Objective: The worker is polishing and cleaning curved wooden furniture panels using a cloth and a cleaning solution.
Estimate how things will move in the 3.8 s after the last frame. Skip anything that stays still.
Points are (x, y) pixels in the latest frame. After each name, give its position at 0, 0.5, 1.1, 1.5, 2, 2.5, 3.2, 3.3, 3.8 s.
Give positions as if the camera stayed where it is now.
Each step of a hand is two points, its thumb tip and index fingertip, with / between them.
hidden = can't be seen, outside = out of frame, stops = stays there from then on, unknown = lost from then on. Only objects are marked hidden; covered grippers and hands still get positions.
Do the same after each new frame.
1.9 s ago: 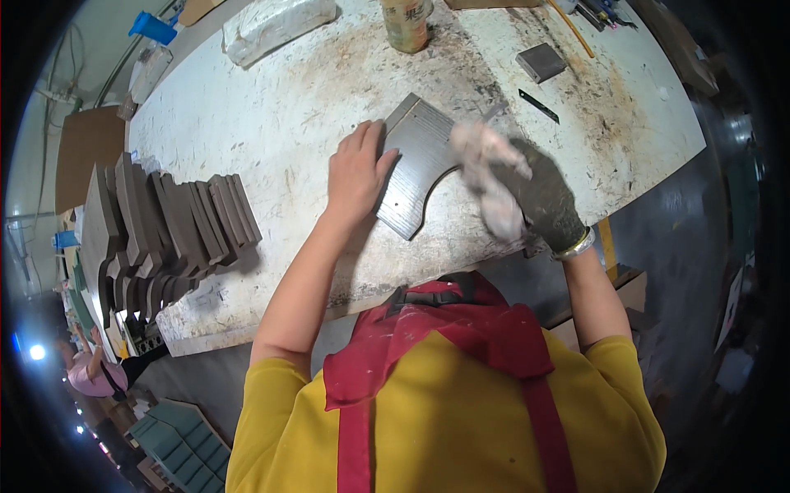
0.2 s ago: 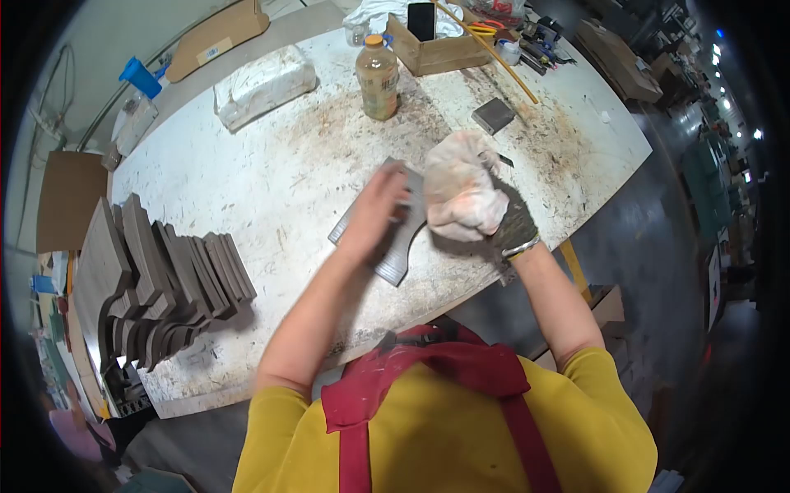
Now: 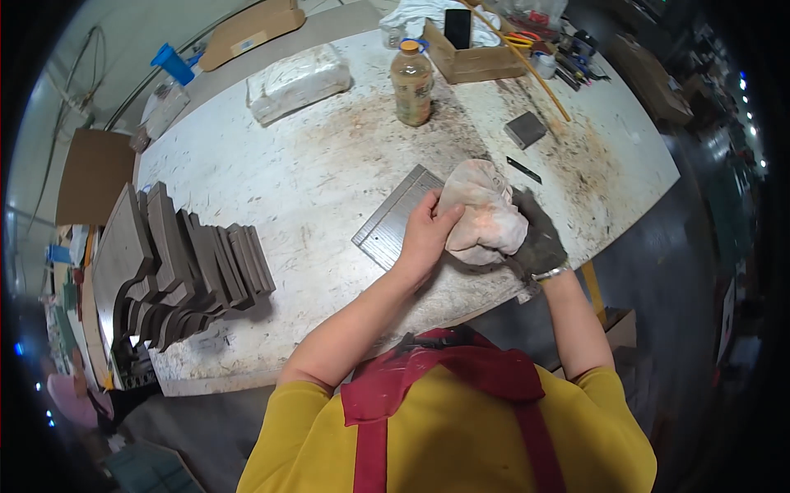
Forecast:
stained pinkish-white cloth: (481, 212) (408, 174) (479, 165) (441, 223) (462, 236) (461, 243) (465, 210) (481, 196) (513, 190)
plastic bottle with orange cap: (412, 85) (412, 85) (412, 85) (412, 85) (412, 85) (412, 85) (412, 85) (412, 85) (456, 154)
left hand: (463, 207)/(459, 193) (447, 277)/(450, 257) (445, 262)/(446, 239) (413, 173)/(419, 174) (424, 167)/(432, 179) (452, 203)/(459, 200) (432, 136)/(423, 130) (410, 105)/(386, 90) (432, 163)/(448, 120)
right hand: (514, 199)/(485, 187) (420, 194)/(408, 162) (487, 164)/(480, 143) (456, 257)/(463, 205) (479, 240)/(455, 213) (462, 252)/(459, 225) (491, 203)/(470, 189) (507, 189)/(485, 178) (533, 188)/(520, 174)

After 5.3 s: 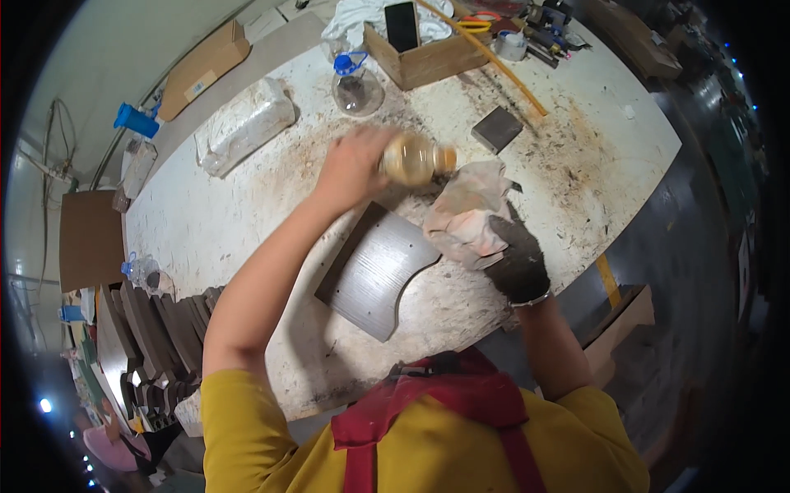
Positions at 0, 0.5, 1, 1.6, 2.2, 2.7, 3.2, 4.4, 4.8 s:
stained pinkish-white cloth: (468, 214) (500, 224) (463, 211) (378, 282) (408, 291) (489, 256) (503, 257) (255, 242) (230, 311)
plastic bottle with orange cap: (412, 159) (369, 106) stops
curved grey wooden panel: (375, 269) (375, 269) (375, 269) (375, 269) (375, 269) (375, 269) (364, 251) (314, 335) (313, 336)
left hand: (389, 174)/(397, 132) (357, 135)/(327, 111) (349, 255)/(347, 238) (350, 251)/(349, 236) (352, 246)/(352, 233) (351, 246)/(350, 235) (338, 199)/(338, 200) (284, 278)/(313, 279) (285, 269)/(305, 263)
right hand: (496, 224)/(477, 199) (520, 218)/(515, 202) (455, 223)/(442, 216) (407, 300)/(386, 289) (413, 309)/(404, 302) (489, 264)/(484, 248) (512, 256)/(508, 232) (268, 246)/(245, 221) (277, 333)/(235, 321)

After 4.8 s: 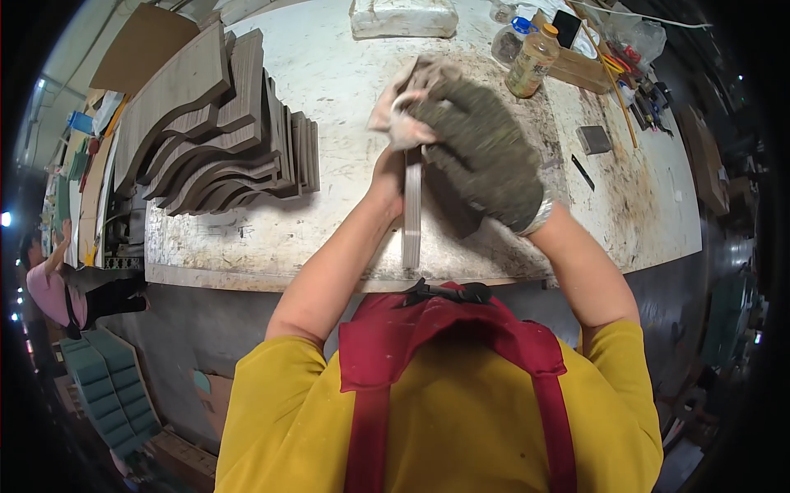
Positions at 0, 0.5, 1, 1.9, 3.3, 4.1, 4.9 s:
stained pinkish-white cloth: (405, 105) (483, 221) (550, 210) (594, 224) (578, 232) (465, 148) (460, 168)
curved grey wooden panel: (412, 197) (374, 140) (438, 161) (416, 113) (405, 120) stops
curved grey wooden panel: (454, 210) (454, 210) (454, 210) (454, 210) (505, 197) (455, 185) (465, 204)
left hand: (400, 132)/(420, 139) (390, 115)/(422, 121) (475, 134)/(513, 139) (432, 133)/(429, 114) (451, 231)/(460, 207) (458, 196)/(462, 177) (463, 199)/(466, 179)
right hand: (431, 153)/(411, 114) (502, 238)/(493, 210) (576, 209)/(569, 184) (611, 222)/(585, 208) (601, 226)/(581, 204) (477, 184)/(465, 159) (493, 172)/(485, 135)

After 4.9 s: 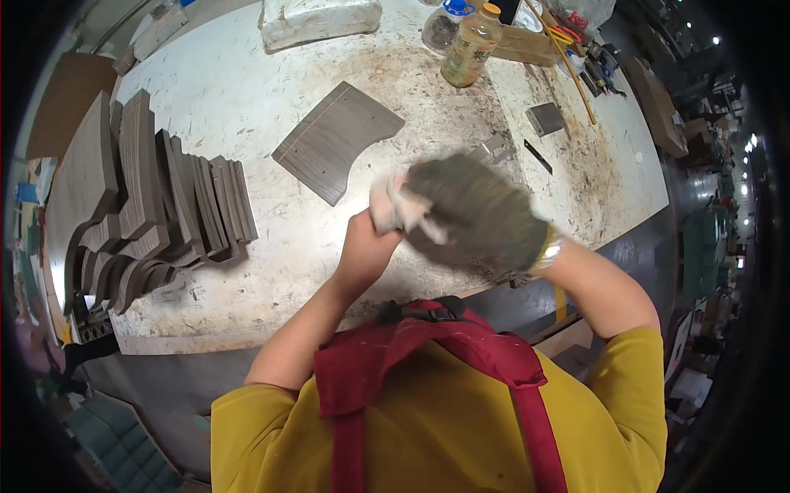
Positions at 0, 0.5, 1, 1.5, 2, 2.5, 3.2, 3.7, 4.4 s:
stained pinkish-white cloth: (400, 205) (447, 149) (391, 200) (509, 174) (458, 232) (469, 279) (450, 199) (464, 201) (505, 218)
curved grey wooden panel: (413, 232) (407, 212) (431, 188) (425, 218) (411, 222) (411, 222) (411, 222) (411, 222) (418, 188)
left hand: (411, 221)/(411, 196) (386, 205)/(386, 190) (383, 222)/(382, 205) (373, 271)/(398, 245) (350, 281)/(384, 256) (357, 273)/(390, 254) (357, 273)/(393, 255) (349, 272)/(391, 254) (367, 218)/(365, 204)
right hand: (440, 202)/(425, 161) (460, 180)/(451, 147) (421, 210)/(407, 194) (524, 179)/(523, 158) (466, 237)/(457, 230) (484, 272)/(482, 275) (474, 218)/(458, 211) (479, 222)/(471, 202) (511, 214)/(505, 198)

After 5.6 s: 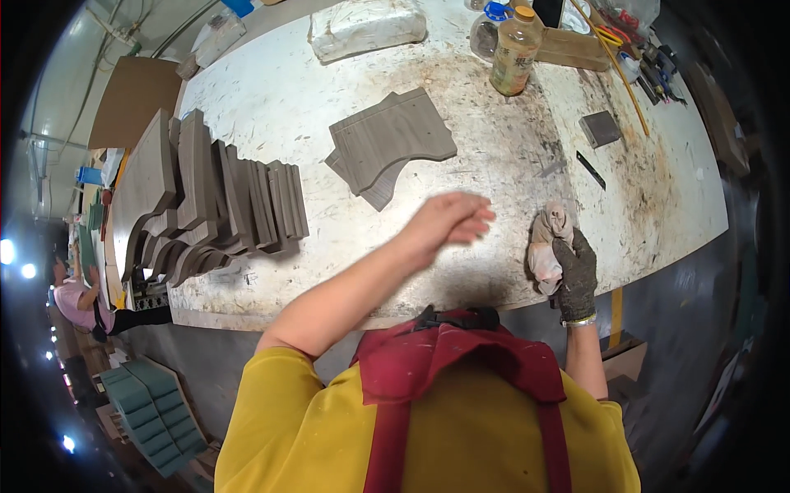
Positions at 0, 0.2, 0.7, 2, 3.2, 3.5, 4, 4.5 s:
stained pinkish-white cloth: (548, 244) (542, 245) (516, 227) (426, 236) (549, 221) (554, 201) (530, 235) (550, 191)
curved grey wooden panel: (390, 136) (390, 136) (401, 137) (467, 203) (467, 203) (467, 203) (459, 218) (463, 224)
left hand: (476, 195)/(485, 208) (387, 90)/(370, 76) (391, 115)/(369, 117) (468, 164)/(462, 153) (456, 162)/(450, 155) (393, 186)/(374, 167) (407, 221)/(386, 191) (439, 250)/(427, 211)
right hand: (556, 242)/(554, 229) (552, 240)/(549, 227) (528, 228)/(519, 215) (452, 256)/(438, 249) (553, 214)/(553, 192) (548, 194)/(545, 173) (532, 227)/(531, 232) (541, 191)/(537, 184)

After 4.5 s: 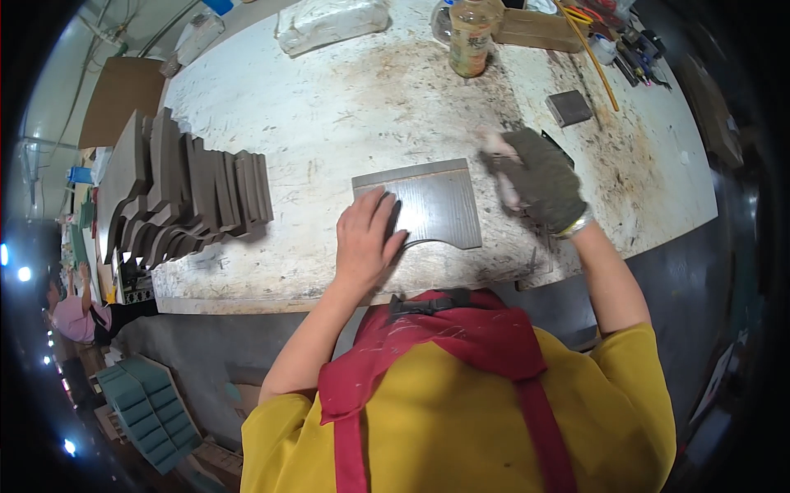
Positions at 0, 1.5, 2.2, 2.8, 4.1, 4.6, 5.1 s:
stained pinkish-white cloth: (502, 166) (484, 130) (548, 166) (541, 183) (512, 174) (510, 176) (526, 186)
curved grey wooden panel: (123, 175) (133, 169) (275, 155) (398, 211) stops
left hand: (396, 231)/(381, 192) (103, 185)/(112, 182) (158, 153)/(164, 127) (356, 184)/(342, 163) (409, 233)/(409, 226) (452, 250)/(469, 224) (395, 269)/(396, 248)
right hand: (492, 167)/(489, 161) (494, 126)/(487, 105) (565, 154)/(558, 142) (550, 169)/(546, 155) (519, 177)/(516, 159) (518, 180)/(518, 162) (537, 162)/(531, 151)

